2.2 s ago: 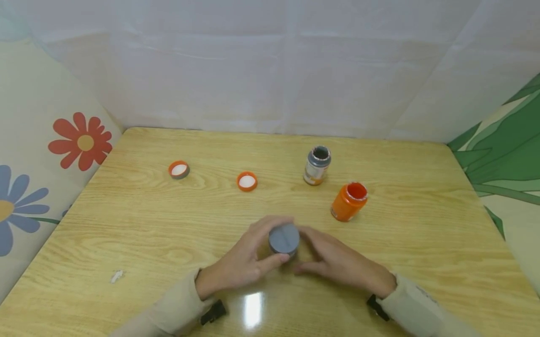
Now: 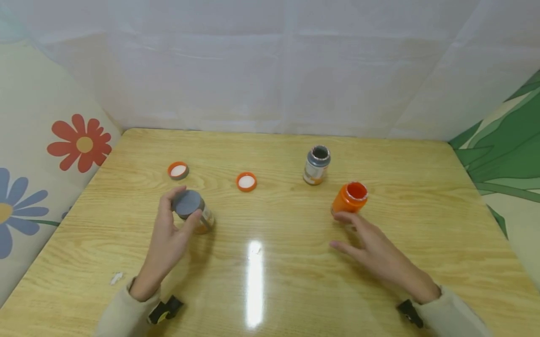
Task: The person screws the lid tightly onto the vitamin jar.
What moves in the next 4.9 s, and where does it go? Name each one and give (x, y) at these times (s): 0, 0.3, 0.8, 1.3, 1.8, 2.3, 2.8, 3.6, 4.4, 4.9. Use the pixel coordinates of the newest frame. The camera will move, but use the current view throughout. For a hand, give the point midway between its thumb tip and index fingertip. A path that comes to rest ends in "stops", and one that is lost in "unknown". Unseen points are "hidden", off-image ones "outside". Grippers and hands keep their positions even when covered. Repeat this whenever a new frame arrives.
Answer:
left hand: (191, 201) (184, 199) (184, 198) (205, 194) (229, 187) (238, 183) (245, 178) (249, 171) (252, 173) (250, 177)
right hand: (335, 229) (336, 229) (339, 229) (347, 229) (352, 225) (361, 217) (359, 202) (349, 195) (347, 200) (347, 200)

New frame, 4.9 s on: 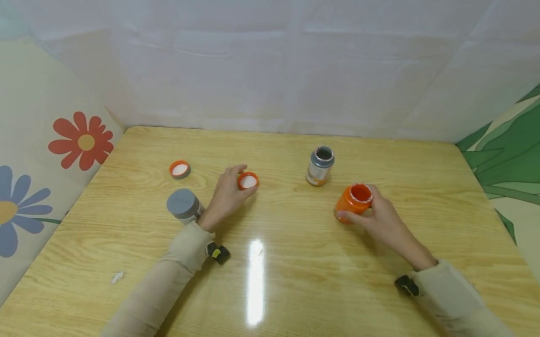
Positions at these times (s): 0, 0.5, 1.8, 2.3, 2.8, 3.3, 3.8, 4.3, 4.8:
orange vitamin jar: (354, 202) (354, 202) (352, 204) (348, 210) (344, 215) (343, 217) (336, 224) (330, 229) (324, 235)
orange jar lid: (248, 182) (249, 182) (251, 183) (255, 186) (259, 192) (260, 193) (261, 196) (264, 198) (267, 203)
left hand: (253, 177) (251, 180) (255, 181) (259, 185) (262, 192) (264, 194) (263, 196) (267, 200) (270, 203)
right hand: (351, 202) (351, 203) (350, 206) (345, 211) (340, 217) (341, 222) (333, 229) (326, 235) (320, 242)

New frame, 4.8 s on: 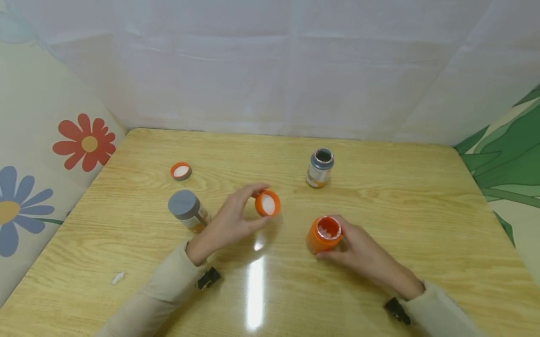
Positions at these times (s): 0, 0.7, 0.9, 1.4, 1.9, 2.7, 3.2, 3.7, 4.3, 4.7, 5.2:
orange vitamin jar: (324, 236) (319, 239) (318, 239) (316, 241) (316, 241) (312, 243) (311, 244) (309, 248) stops
orange jar lid: (267, 203) (268, 208) (270, 209) (274, 213) (280, 215) (285, 219) (292, 223) (301, 231) (304, 236) stops
left hand: (271, 204) (273, 211) (274, 212) (278, 216) (283, 217) (287, 224) (296, 229) (307, 235) (311, 241) stops
right hand: (320, 243) (315, 248) (315, 248) (312, 251) (312, 251) (308, 253) (305, 253) (301, 252) stops

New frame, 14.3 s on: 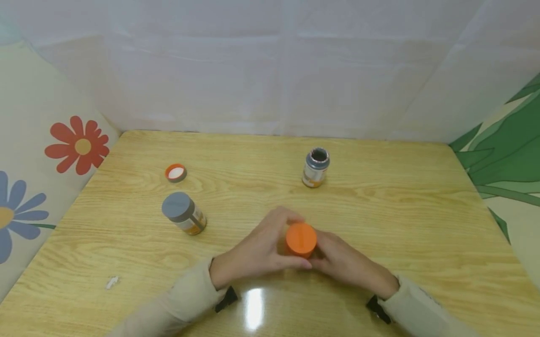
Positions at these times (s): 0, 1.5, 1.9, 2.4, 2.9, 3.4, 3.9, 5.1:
orange vitamin jar: (301, 247) (289, 239) (272, 233) stops
orange jar lid: (301, 238) (289, 230) (272, 223) stops
left hand: (309, 246) (297, 234) (280, 226) (273, 218) (253, 202) (231, 192) (206, 180) (172, 163)
right hand: (298, 253) (293, 245) (299, 239) (309, 219) (318, 202) (322, 191) (329, 183) (320, 170)

